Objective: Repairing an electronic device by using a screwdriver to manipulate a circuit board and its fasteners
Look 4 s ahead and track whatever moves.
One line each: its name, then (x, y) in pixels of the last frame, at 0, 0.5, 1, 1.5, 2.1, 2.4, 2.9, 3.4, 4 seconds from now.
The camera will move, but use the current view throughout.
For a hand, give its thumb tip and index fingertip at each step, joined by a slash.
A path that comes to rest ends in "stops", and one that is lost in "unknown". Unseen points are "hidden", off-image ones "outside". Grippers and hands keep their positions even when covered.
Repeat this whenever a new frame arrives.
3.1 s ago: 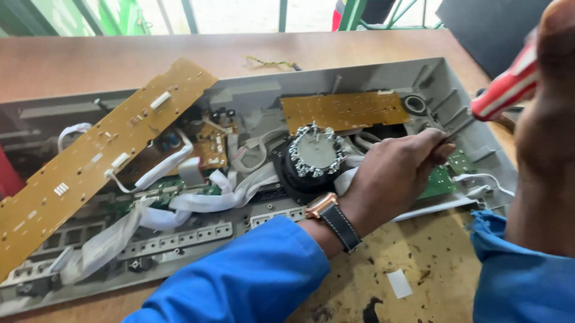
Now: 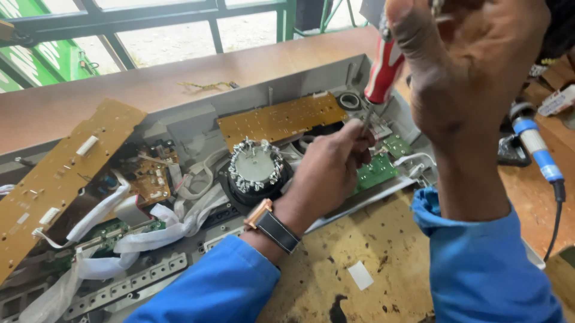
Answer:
red and white flag-pattern screwdriver: (378, 90) (371, 81) (376, 86) (394, 89) (391, 88) (393, 91) (354, 98) (380, 91) (422, 85)
left hand: (349, 154)/(370, 146) (353, 163)/(368, 145) (355, 163)/(365, 149) (360, 139)/(378, 136) (367, 134)/(376, 149) (352, 149)/(375, 151) (348, 165)/(351, 159) (242, 196)/(244, 170) (255, 184)/(244, 193)
right hand: outside (389, 4)/outside outside outside outside outside outside/(366, 19) (419, 36)/(378, 69) (460, 29)/(419, 49)

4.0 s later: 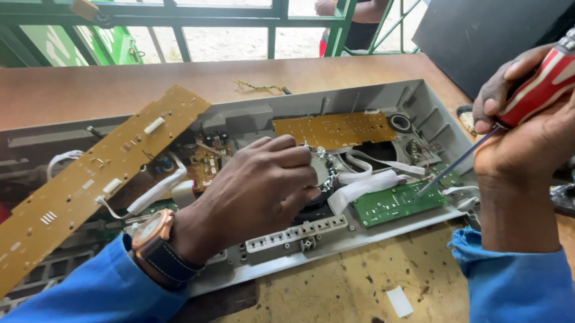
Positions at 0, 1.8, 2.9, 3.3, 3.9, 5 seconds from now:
red and white flag-pattern screwdriver: (512, 115) outside outside (574, 127) (543, 127) (574, 155)
left hand: (317, 189)/(302, 196) (424, 184)/(419, 186) (429, 212)/(431, 177) (425, 212)/(428, 187) (435, 191)/(464, 170) (418, 197)/(442, 182)
right hand: outside/(511, 79) outside outside outside outside outside

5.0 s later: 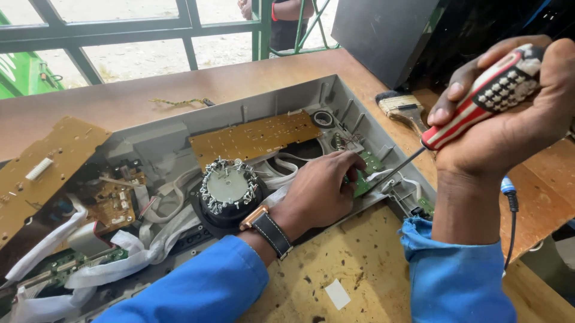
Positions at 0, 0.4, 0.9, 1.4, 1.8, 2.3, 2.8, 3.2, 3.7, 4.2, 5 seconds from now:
red and white flag-pattern screwdriver: (437, 136) (467, 166) (479, 152) (495, 112) (495, 111) (499, 111) (497, 109) (496, 109) (509, 122) (467, 121) (444, 111)
small silver screw: hidden hidden hidden hidden (358, 153) (353, 146) (352, 140) (352, 140) (370, 178) (369, 180) (366, 182)
left hand: (343, 189)/(362, 171) (341, 188)/(359, 172) (369, 208)/(367, 179) (362, 170)/(365, 172) (355, 151)/(362, 155) (352, 144)/(363, 141) (350, 138)/(364, 132) (350, 137)/(352, 141) (339, 125)/(347, 134) (348, 131)/(353, 148) (364, 153)/(368, 158)
right hand: (560, 50)/(485, 70) outside/(552, 113) outside/(542, 109) outside/(555, 57) (568, 66)/(558, 71) outside/(571, 77) outside/(570, 79) (574, 73)/(569, 76) (543, 88)/(534, 102) (527, 63)/(505, 69) (515, 41)/(480, 56)

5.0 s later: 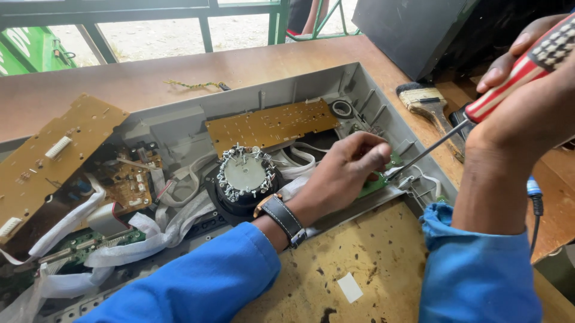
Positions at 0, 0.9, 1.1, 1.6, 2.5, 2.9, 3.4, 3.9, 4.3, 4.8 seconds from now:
red and white flag-pattern screwdriver: (478, 109) (448, 116) (447, 112) (454, 112) (457, 117) (458, 120) (455, 116) (450, 114) (458, 121) (459, 122)
left hand: (387, 149)/(390, 154) (440, 154)/(414, 157) (401, 169)/(418, 157) (410, 161)/(419, 153) (444, 155)/(446, 145) (423, 155)/(435, 154) (422, 159)/(427, 156) (411, 157)/(423, 160) (404, 174)/(421, 166) (439, 152)/(433, 152)
right hand: (570, 36)/(525, 50) (549, 32)/(499, 33) (555, 32)/(509, 33) (546, 32)/(518, 25) unknown

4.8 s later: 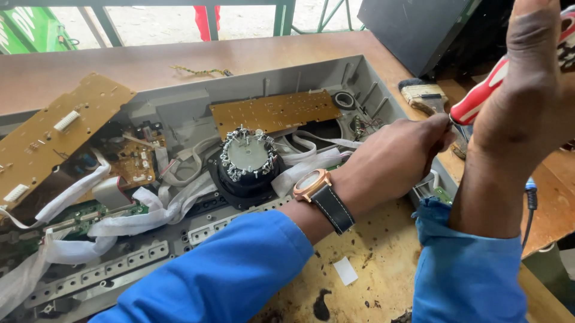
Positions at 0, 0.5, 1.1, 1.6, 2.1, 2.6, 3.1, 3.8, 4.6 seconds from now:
red and white flag-pattern screwdriver: (464, 111) (460, 109) (460, 109) (454, 107) (462, 104) (465, 107) (488, 103) (418, 118) (468, 109)
left hand: (443, 141)/(437, 142) (418, 154)/(433, 150) (412, 164)/(429, 154) (407, 164)/(424, 159) (404, 168)/(420, 163) (405, 169)/(415, 164) (345, 147)/(344, 149) (255, 172)/(248, 180) (295, 160)/(299, 161)
right hand: outside/(531, 38) (555, 22)/(527, 14) (555, 34)/(512, 26) (549, 41)/(517, 26) (554, 35)/(517, 22) (553, 22)/(516, 34) outside/(540, 34) (571, 19)/(447, 22) outside/(532, 60)

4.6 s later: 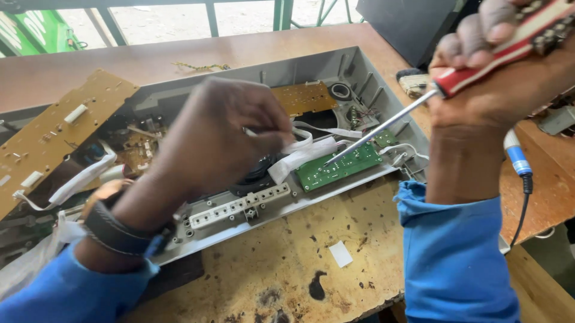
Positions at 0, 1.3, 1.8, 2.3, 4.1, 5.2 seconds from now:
red and white flag-pattern screwdriver: (451, 83) hidden hidden (495, 76) (423, 100) (410, 96)
small silver screw: hidden (334, 150) (340, 156) (351, 153) hidden hidden
left hand: (286, 137)/(290, 138) (328, 158)/(335, 146) (335, 160)/(341, 149) (337, 155)/(329, 134) (399, 132)/(393, 137) (382, 145)/(371, 147)

